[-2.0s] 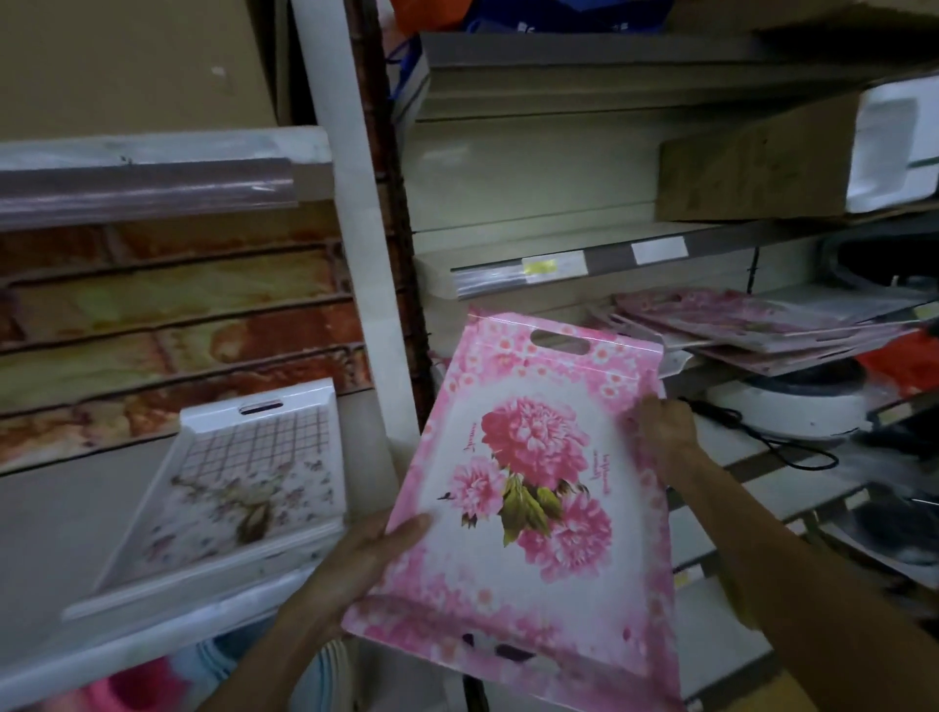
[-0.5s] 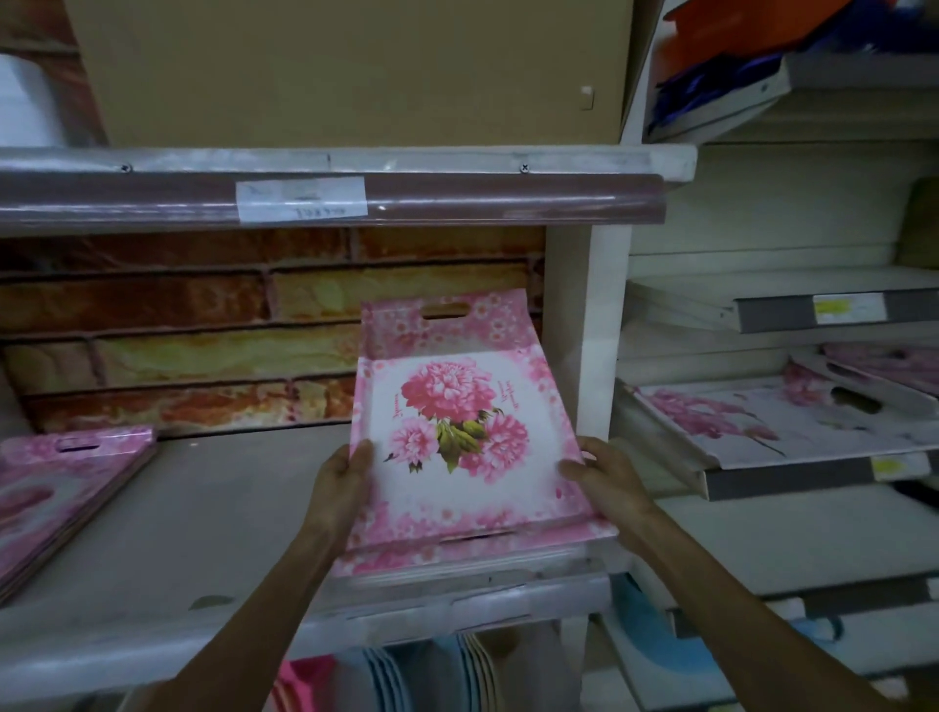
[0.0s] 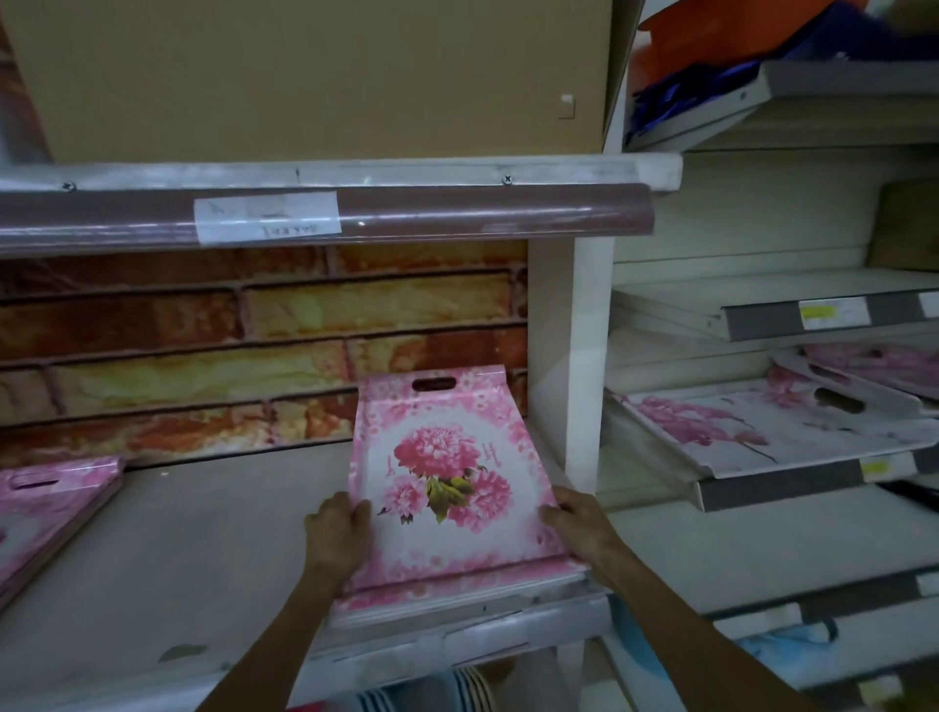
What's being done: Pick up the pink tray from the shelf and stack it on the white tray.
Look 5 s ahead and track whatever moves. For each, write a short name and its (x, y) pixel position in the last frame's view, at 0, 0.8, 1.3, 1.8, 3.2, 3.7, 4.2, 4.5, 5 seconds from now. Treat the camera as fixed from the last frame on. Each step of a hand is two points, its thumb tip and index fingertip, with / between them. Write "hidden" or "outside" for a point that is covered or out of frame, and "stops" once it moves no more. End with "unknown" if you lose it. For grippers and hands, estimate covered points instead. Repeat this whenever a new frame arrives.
pink peony tray: (448, 484) (448, 508) (467, 479) stops
pink peony tray: (883, 366) (883, 366) (883, 366) (883, 366) outside outside outside outside outside
left hand: (360, 503)/(350, 516) (355, 529)/(345, 522) (506, 419)/(522, 416) (802, 396)/(820, 395) outside outside outside outside outside
right hand: (548, 515)/(532, 499) (542, 513)/(547, 494) (740, 466)/(737, 470) outside outside unknown

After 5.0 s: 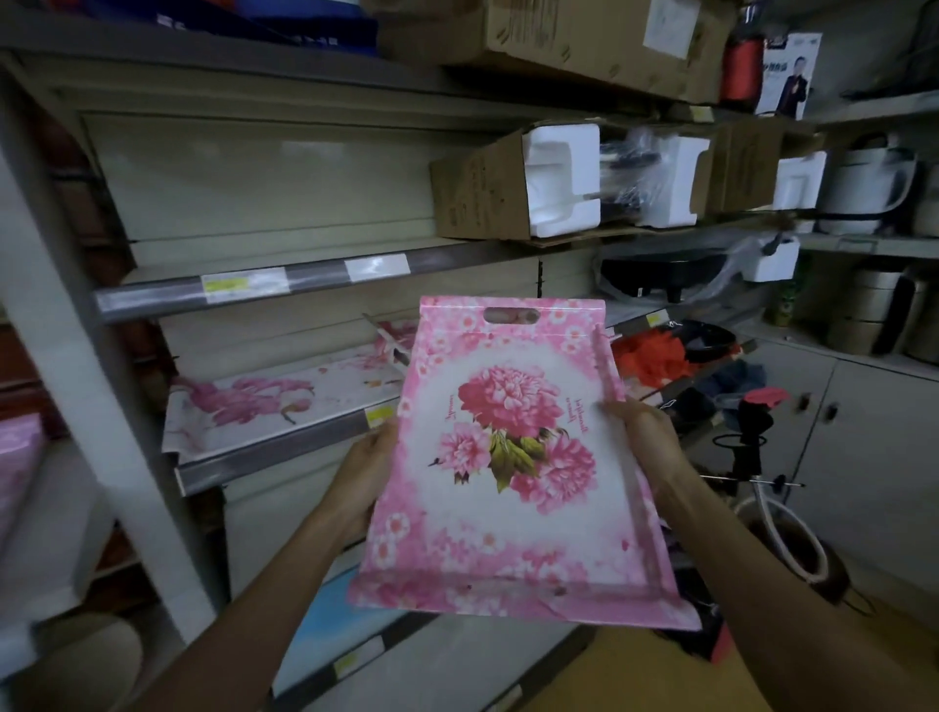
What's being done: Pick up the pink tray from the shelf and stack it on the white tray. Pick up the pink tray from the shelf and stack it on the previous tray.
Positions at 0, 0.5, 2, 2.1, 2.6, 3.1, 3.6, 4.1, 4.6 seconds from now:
pink peony tray: (514, 448) (391, 518) outside outside outside outside outside stops
left hand: (402, 416)/(425, 432) (221, 539)/(253, 549) outside outside outside outside outside (52, 449)/(71, 446) (346, 360)/(353, 367)
right hand: (600, 412)/(590, 406) (479, 457)/(467, 445) outside outside outside outside (2, 481)/(5, 476) (216, 388)/(210, 391) (455, 309)/(449, 315)

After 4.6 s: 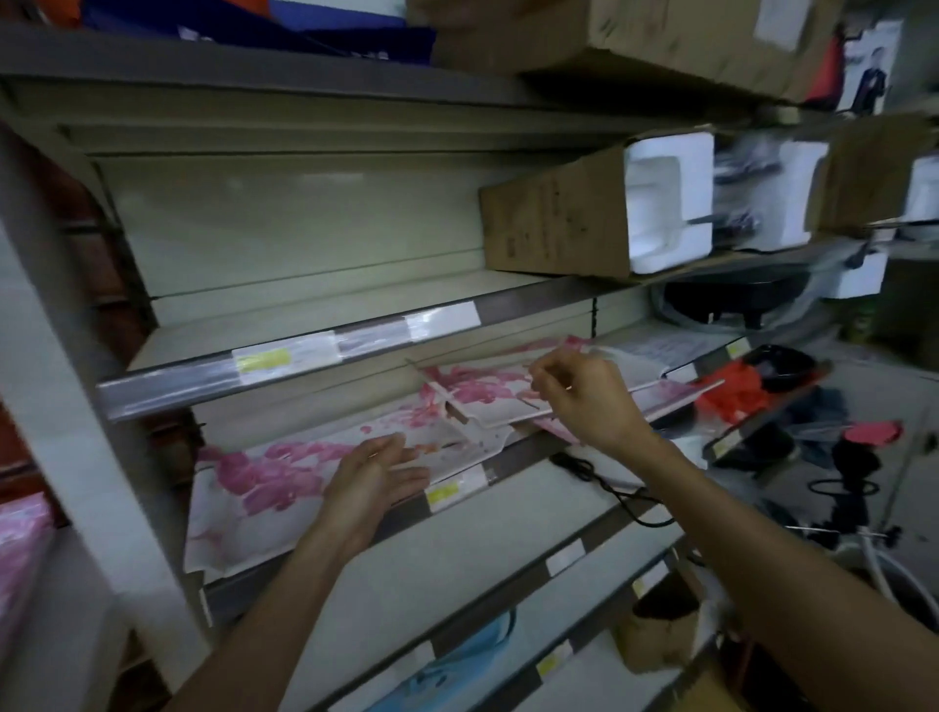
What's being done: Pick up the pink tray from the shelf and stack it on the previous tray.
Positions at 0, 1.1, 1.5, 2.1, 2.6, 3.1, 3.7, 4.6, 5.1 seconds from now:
white tray with pink orchids: (521, 382) (552, 367) (584, 416) (542, 595) outside outside outside outside outside
left hand: (404, 439)/(411, 445) (470, 404)/(483, 401) (483, 460)/(492, 454) (384, 547)/(415, 570) outside outside outside outside outside
right hand: (541, 371)/(533, 378) (647, 341)/(637, 361) (708, 407)/(702, 402) (672, 456)/(652, 471) (450, 495)/(437, 508) (132, 522)/(123, 547) outside outside outside

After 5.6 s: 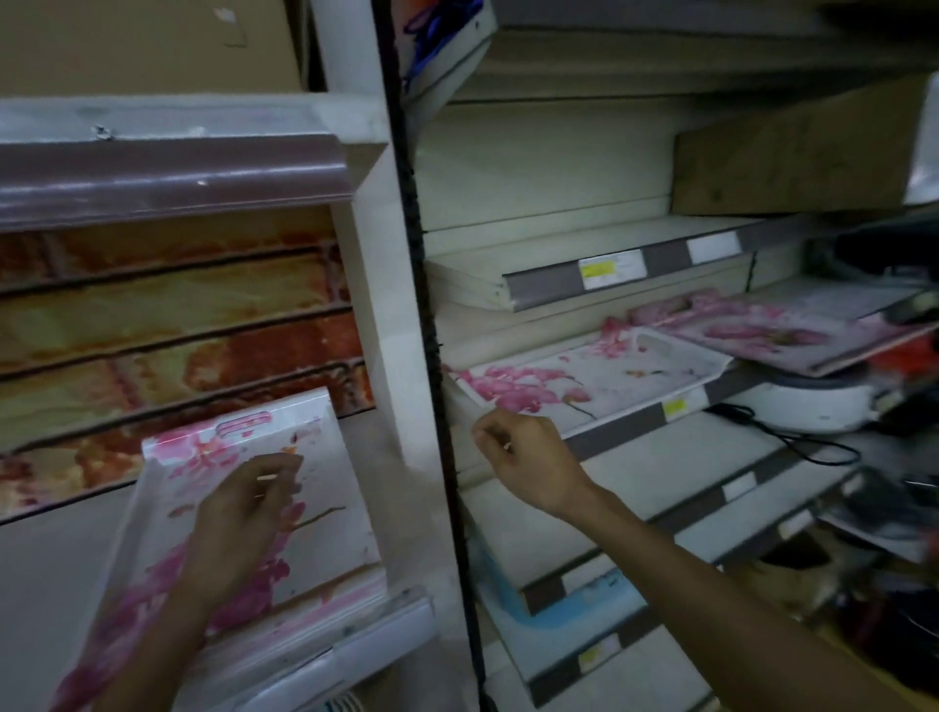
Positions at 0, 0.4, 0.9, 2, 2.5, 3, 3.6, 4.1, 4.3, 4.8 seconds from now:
white tray with pink orchids: (587, 382) (587, 382) (596, 370) (622, 432) (642, 570) (455, 698) (160, 583) (186, 516) (203, 524) (227, 532)
left hand: (286, 472)/(300, 465) (481, 415)/(486, 419) (524, 396)/(529, 390) (523, 438)/(521, 432) (530, 497)/(548, 525) (300, 652)/(323, 649) outside/(32, 622) (66, 556)/(70, 560) (85, 566)/(92, 574) (114, 573)/(115, 553)
right hand: (485, 435)/(477, 441) (601, 436)/(593, 443) (688, 432)/(675, 439) (742, 393)/(725, 395) (751, 438)/(728, 437) (600, 470)/(580, 470) (337, 483)/(336, 479) (329, 473)/(316, 455) (335, 494)/(321, 478) (346, 505)/(337, 493)

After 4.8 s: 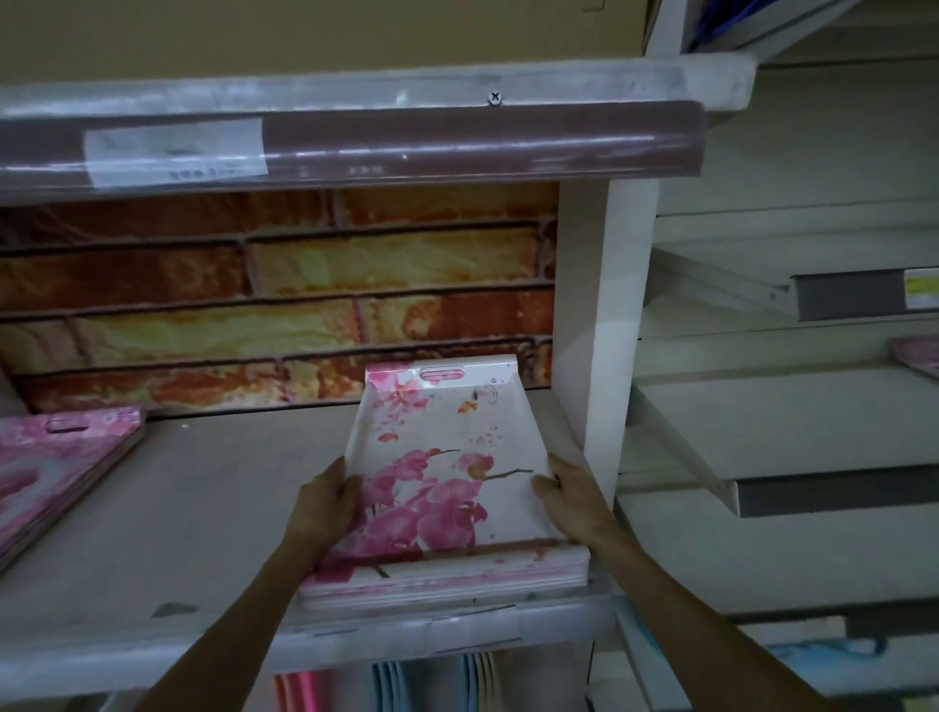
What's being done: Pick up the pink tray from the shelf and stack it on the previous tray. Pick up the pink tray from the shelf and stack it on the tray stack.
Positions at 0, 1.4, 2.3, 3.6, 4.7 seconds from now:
pink peony tray: (920, 355) (920, 355) (920, 355) outside (851, 541)
left hand: (353, 474)/(352, 458) (664, 429)/(696, 424) outside outside outside
right hand: (539, 476)/(528, 462) outside outside outside outside

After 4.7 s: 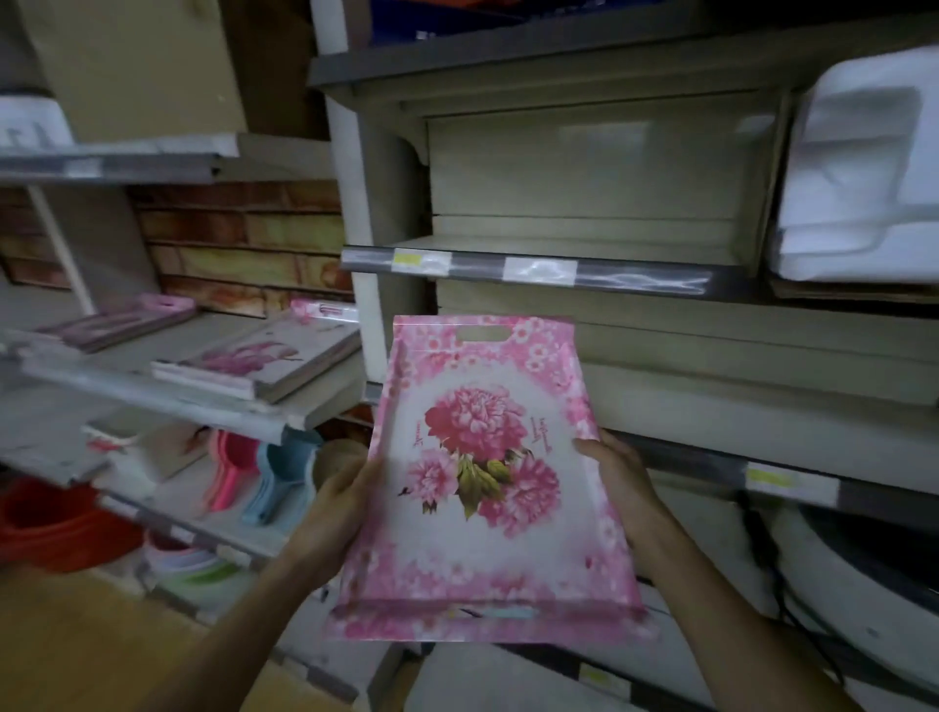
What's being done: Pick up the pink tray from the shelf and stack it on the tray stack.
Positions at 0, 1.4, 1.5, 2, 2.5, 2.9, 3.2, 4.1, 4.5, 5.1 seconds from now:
pink peony tray: (481, 470) (149, 378) (164, 366) (231, 314) (276, 333) (289, 352) (292, 355) stops
left hand: (382, 455)/(402, 467) outside/(10, 391) (26, 371)/(31, 371) (136, 305)/(139, 300) (200, 319)/(206, 319) (215, 333)/(220, 341) (220, 336)/(226, 344) (128, 294)/(140, 293) (61, 304)/(73, 303) outside
right hand: (571, 445)/(562, 430) (199, 367)/(194, 340) (208, 355)/(205, 331) (264, 309)/(265, 291) (291, 329)/(280, 317) (301, 351)/(290, 351) (306, 353)/(287, 350) (215, 288)/(216, 289) (154, 285)/(153, 286) (75, 288)/(76, 289)

